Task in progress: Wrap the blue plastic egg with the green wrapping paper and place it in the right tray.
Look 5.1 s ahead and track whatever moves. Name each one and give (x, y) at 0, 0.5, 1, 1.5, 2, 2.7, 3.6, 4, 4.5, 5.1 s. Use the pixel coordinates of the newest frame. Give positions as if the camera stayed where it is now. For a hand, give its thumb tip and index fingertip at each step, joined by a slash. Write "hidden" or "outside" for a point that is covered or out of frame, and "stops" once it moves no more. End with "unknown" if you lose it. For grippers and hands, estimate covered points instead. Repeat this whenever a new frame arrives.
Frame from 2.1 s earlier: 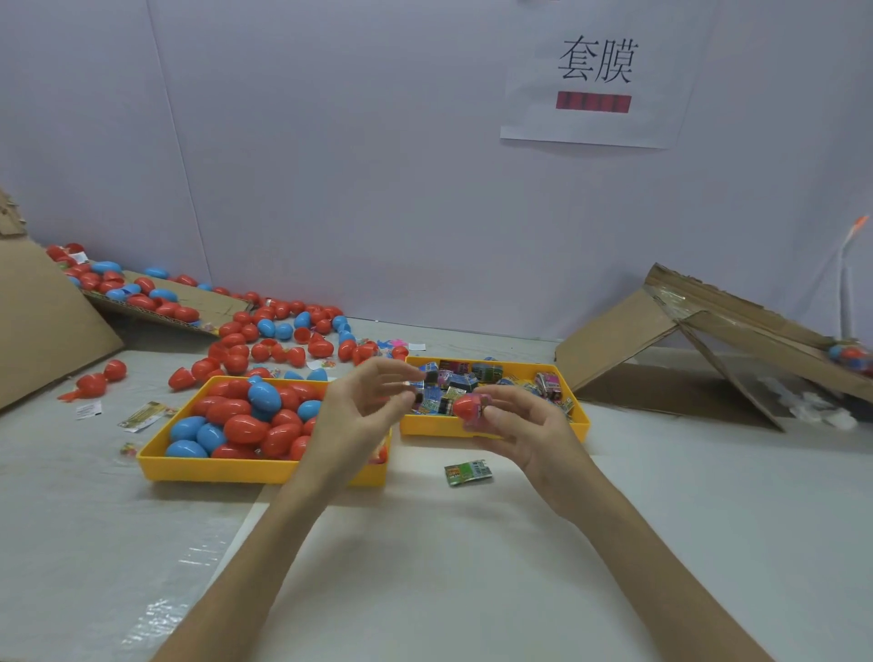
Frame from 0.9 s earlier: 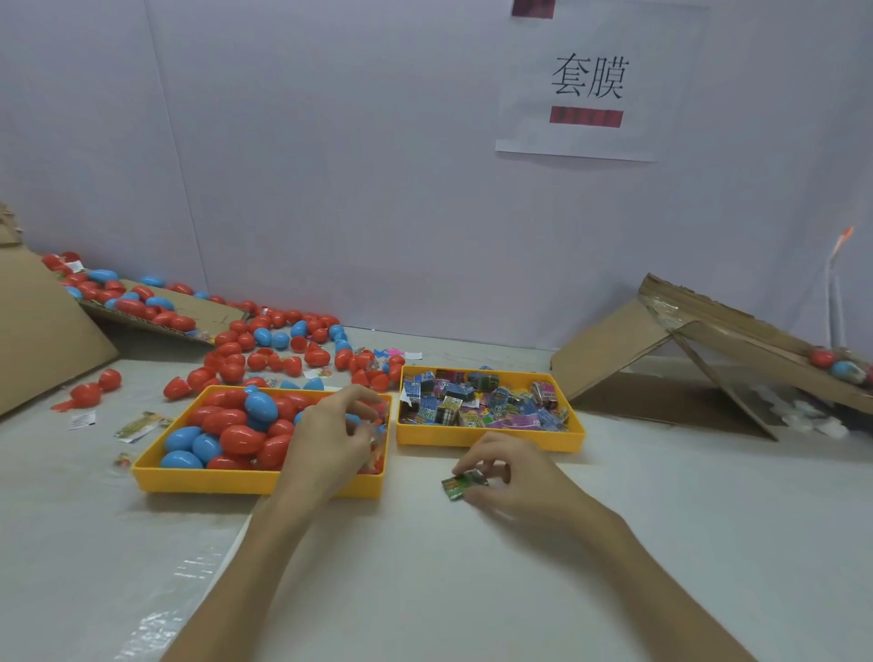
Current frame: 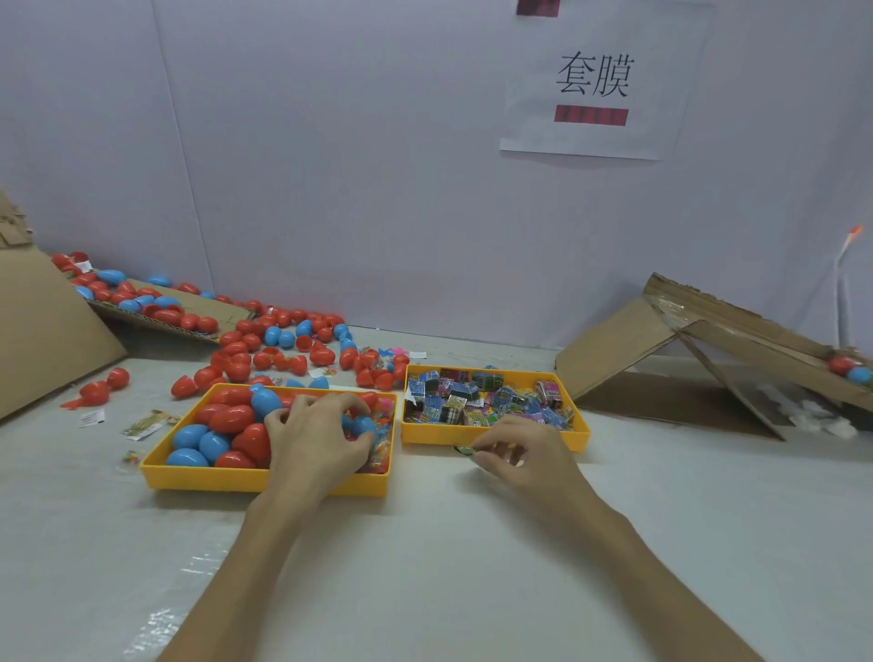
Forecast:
blue plastic egg: (363, 427) (360, 400) hidden hidden hidden hidden hidden (428, 450) hidden hidden
small stack of printed wrappers: (467, 450) (473, 450) (451, 441) (452, 444) (455, 437) (493, 426) (479, 489) stops
green wrapper sleeve: hidden hidden hidden hidden hidden (503, 404) (510, 401) (477, 428) (461, 461) (456, 449)
left hand: (371, 423)/(366, 408) (377, 396)/(384, 396) (465, 456)/(451, 446) (461, 460)/(458, 439) (457, 454)/(453, 444) (474, 466)/(458, 426) (477, 490)/(463, 446) (475, 454)/(463, 433) (448, 455)/(447, 451) (446, 452)/(441, 449)
right hand: (477, 457)/(471, 453) (473, 459)/(479, 454) (462, 449)/(462, 435) (475, 433)/(471, 436) (483, 426)/(482, 429) (512, 407)/(517, 409) (527, 401)/(529, 396) (492, 435)/(491, 427) (471, 427)/(464, 428) (476, 448)/(466, 428)

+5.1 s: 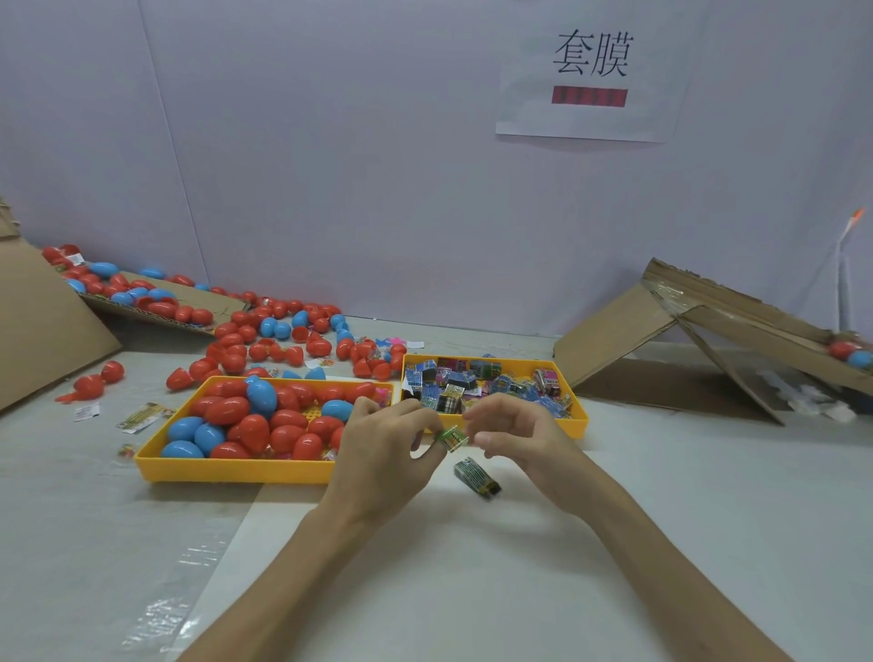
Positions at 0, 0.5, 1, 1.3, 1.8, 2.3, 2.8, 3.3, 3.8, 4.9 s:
blue plastic egg: hidden (431, 416) (448, 406) (451, 410) (450, 407) (452, 411) (459, 421) (450, 421) (452, 430) (452, 430)
green wrapper sleeve: (453, 438) (493, 411) (487, 416) (481, 410) (477, 406) (473, 407) (469, 410) (465, 413) (462, 421) (466, 420)
left hand: (444, 441)/(438, 439) (441, 426)/(452, 386) (445, 421)/(446, 388) (446, 429)/(450, 396) (444, 422)/(449, 397) (444, 407)/(448, 399) (454, 422)/(458, 401) (451, 418)/(457, 398) (453, 426)/(465, 408) (452, 429)/(462, 417)
right hand: (472, 437)/(463, 417) (503, 408)/(509, 390) (496, 413)/(494, 388) (496, 409)/(490, 385) (492, 411)/(485, 376) (492, 408)/(481, 385) (477, 420)/(478, 408) (469, 417)/(471, 413) (465, 423)/(467, 419) (465, 424)/(468, 399)

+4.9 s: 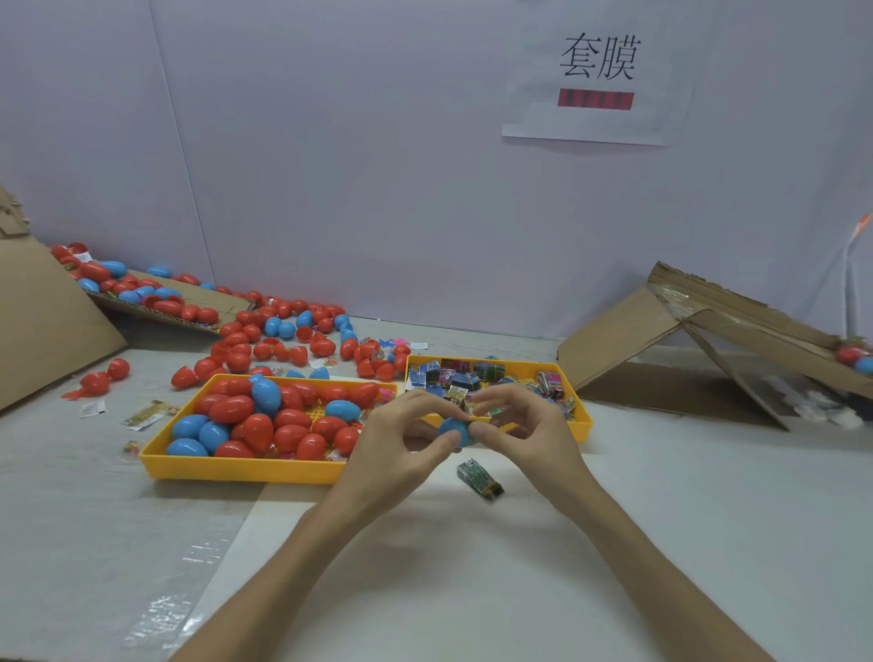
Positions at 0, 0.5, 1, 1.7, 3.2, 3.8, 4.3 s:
blue plastic egg: (456, 431) (461, 423) (462, 419) (463, 422) (452, 418) (455, 412) (455, 409)
green wrapper sleeve: (469, 422) (472, 421) (471, 419) (473, 429) (462, 409) (456, 399) (456, 397)
left hand: (456, 430)/(466, 418) (458, 423)/(462, 407) (458, 430)/(457, 402) (460, 417)/(456, 399) (458, 426)/(456, 399) (460, 423)/(448, 388) (459, 423)/(434, 397)

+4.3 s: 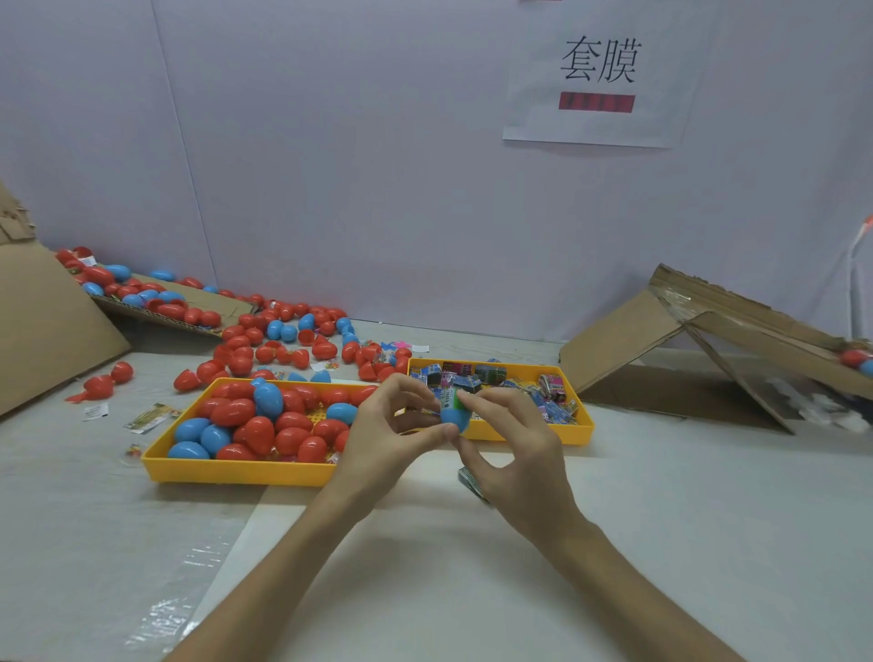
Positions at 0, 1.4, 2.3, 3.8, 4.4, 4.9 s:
left hand: (460, 427)/(434, 400) (447, 410)/(440, 392) (436, 398)/(453, 379) (442, 407)/(448, 406) (451, 416)/(442, 414) (457, 419)/(445, 407)
right hand: (459, 433)/(462, 393) (462, 432)/(461, 396) (470, 418)/(467, 384) (467, 424)/(465, 396) (472, 412)/(472, 414) (475, 419)/(470, 423)

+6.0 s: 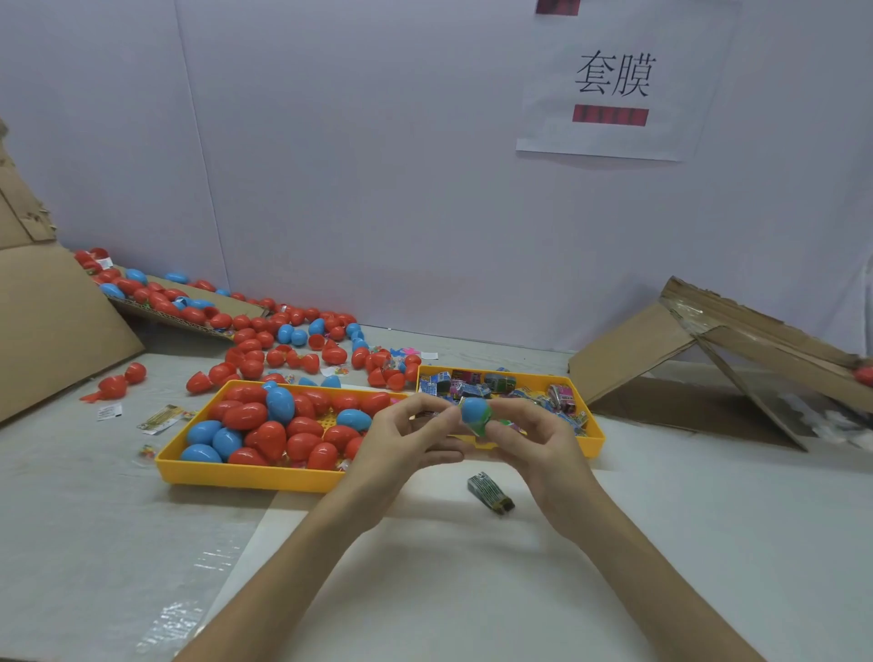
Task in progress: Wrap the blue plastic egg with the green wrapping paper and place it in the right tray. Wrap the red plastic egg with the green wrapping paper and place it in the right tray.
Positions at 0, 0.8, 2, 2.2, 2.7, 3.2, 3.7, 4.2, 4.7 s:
blue plastic egg: (476, 414) (527, 382) (870, 368) stops
green wrapper sleeve: (479, 422) (529, 386) (870, 368) stops
left hand: (459, 407)/(461, 410) (391, 431)/(400, 418) (339, 433)/(370, 402) (340, 427)/(366, 402) (351, 420)/(363, 399) (346, 430)/(363, 406) (345, 387)/(374, 385) (490, 491)/(506, 483) (485, 491)/(494, 472)
right hand: (479, 428)/(478, 406) (532, 386)/(519, 386) (487, 483)/(471, 469) (486, 483)/(475, 471) (484, 476)/(489, 471) (492, 471)/(490, 463) (491, 464)/(481, 468) (486, 471)/(474, 463) (485, 469)/(474, 463)

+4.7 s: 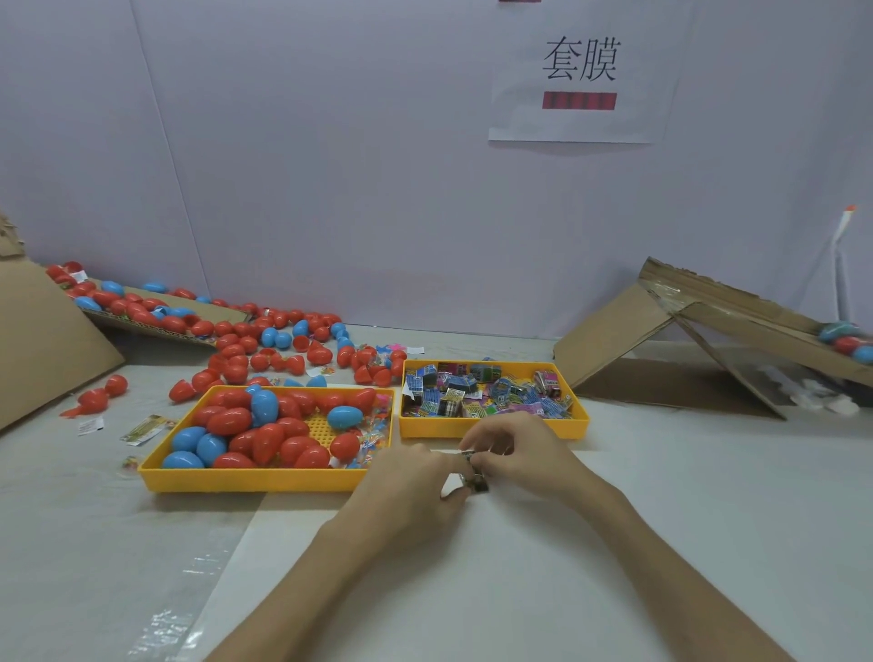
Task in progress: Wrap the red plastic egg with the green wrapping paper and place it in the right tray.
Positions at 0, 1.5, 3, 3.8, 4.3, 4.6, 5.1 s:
small stack of printed wrappers: (475, 480) (466, 442) (450, 409) (457, 505) stops
red plastic egg: hidden hidden (418, 440) (431, 459) stops
green wrapper sleeve: (469, 460) (468, 435) (469, 440) (469, 424) (466, 432) (467, 444) (454, 453)
left hand: (473, 479)/(482, 459) (470, 441)/(451, 448) (462, 419)/(463, 400) (469, 427)/(473, 430) (471, 429)/(466, 453) (470, 423)/(459, 460) (469, 421)/(456, 461)
right hand: (473, 458)/(461, 452) (474, 432)/(464, 412) (482, 439)/(468, 422) (479, 427)/(462, 397) (480, 430)/(457, 403) (471, 431)/(461, 408) (455, 452)/(446, 419)

